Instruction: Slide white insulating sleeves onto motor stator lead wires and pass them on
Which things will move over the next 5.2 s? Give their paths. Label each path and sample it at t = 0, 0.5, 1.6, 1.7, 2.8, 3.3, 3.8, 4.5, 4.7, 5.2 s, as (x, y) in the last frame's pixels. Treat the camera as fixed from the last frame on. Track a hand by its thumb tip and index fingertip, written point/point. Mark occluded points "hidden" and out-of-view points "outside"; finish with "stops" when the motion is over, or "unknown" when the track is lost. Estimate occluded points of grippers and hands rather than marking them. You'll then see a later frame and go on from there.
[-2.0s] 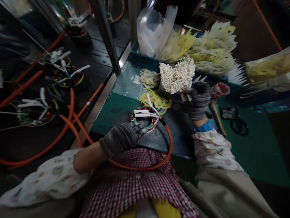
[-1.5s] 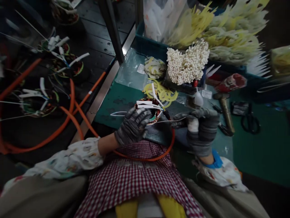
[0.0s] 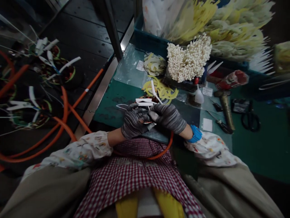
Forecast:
left hand: (152, 121)/(151, 118) (151, 122)/(149, 119) (135, 120)/(144, 120) (135, 120)/(143, 120) (144, 123)/(142, 119) (144, 123)/(143, 118) (144, 123)/(144, 119) (144, 124)/(146, 118) (145, 123)/(146, 119) (144, 123)/(143, 118)
right hand: (148, 111)/(148, 112) (153, 114)/(152, 113) (149, 106)/(148, 98) (148, 105)/(146, 99) (207, 96)/(210, 93) (176, 123)/(179, 129) unknown

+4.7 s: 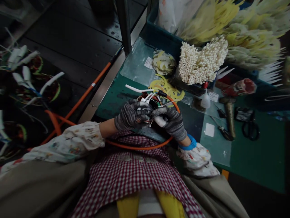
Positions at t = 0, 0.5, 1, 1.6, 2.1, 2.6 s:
copper-wound stator with white sleeves and orange cable: (149, 107) (150, 108) (146, 108) (151, 115) (153, 123) (166, 117)
small translucent squeeze bottle with red cap: (206, 101) (206, 101) (183, 117) (158, 135) (160, 138) (177, 133)
left hand: (147, 123)/(149, 119) (147, 123)/(145, 118) (136, 107)/(138, 100) (152, 112)/(154, 101) (155, 128)/(161, 114) (175, 116)/(174, 107)
right hand: (153, 116)/(151, 115) (145, 127)/(143, 125) unknown

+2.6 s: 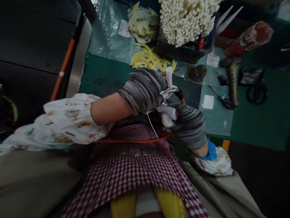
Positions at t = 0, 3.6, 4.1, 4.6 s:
copper-wound stator with white sleeves and orange cable: (156, 97) (30, 17) (1, 24) outside

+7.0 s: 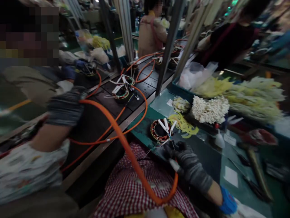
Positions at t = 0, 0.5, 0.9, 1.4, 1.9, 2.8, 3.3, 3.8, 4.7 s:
copper-wound stator with white sleeves and orange cable: (164, 131) (167, 133) (167, 134) (167, 133) (168, 133) (169, 132) (169, 132) (175, 133) (169, 133)
curved yellow insulation strip: hidden hidden hidden hidden hidden hidden (175, 106) (190, 137) hidden

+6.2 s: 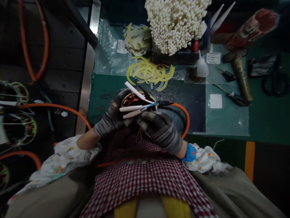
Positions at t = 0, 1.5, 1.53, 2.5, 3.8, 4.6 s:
copper-wound stator with white sleeves and orange cable: (138, 109) (151, 112) (152, 112) (159, 105) (135, 97) (137, 99)
right hand: (141, 120)/(134, 118) (150, 117)/(158, 90) (150, 118)/(158, 91) unknown

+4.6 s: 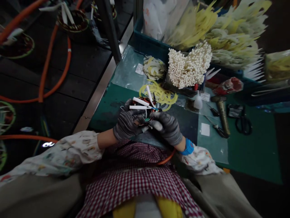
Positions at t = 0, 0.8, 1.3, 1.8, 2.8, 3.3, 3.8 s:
copper-wound stator with white sleeves and orange cable: (144, 114) (142, 113) (143, 113) (141, 112) (141, 111) (142, 108) (141, 108)
left hand: (146, 125)/(147, 120) (147, 125)/(147, 120) (147, 125)/(148, 119) (131, 121)/(143, 123) (136, 121)/(137, 121) (140, 120)/(141, 117) (140, 121)/(141, 117)
right hand: (147, 121)/(148, 118) (150, 116)/(149, 115) (146, 135)/(144, 132) (149, 110)/(152, 95) (171, 89)/(171, 88) unknown

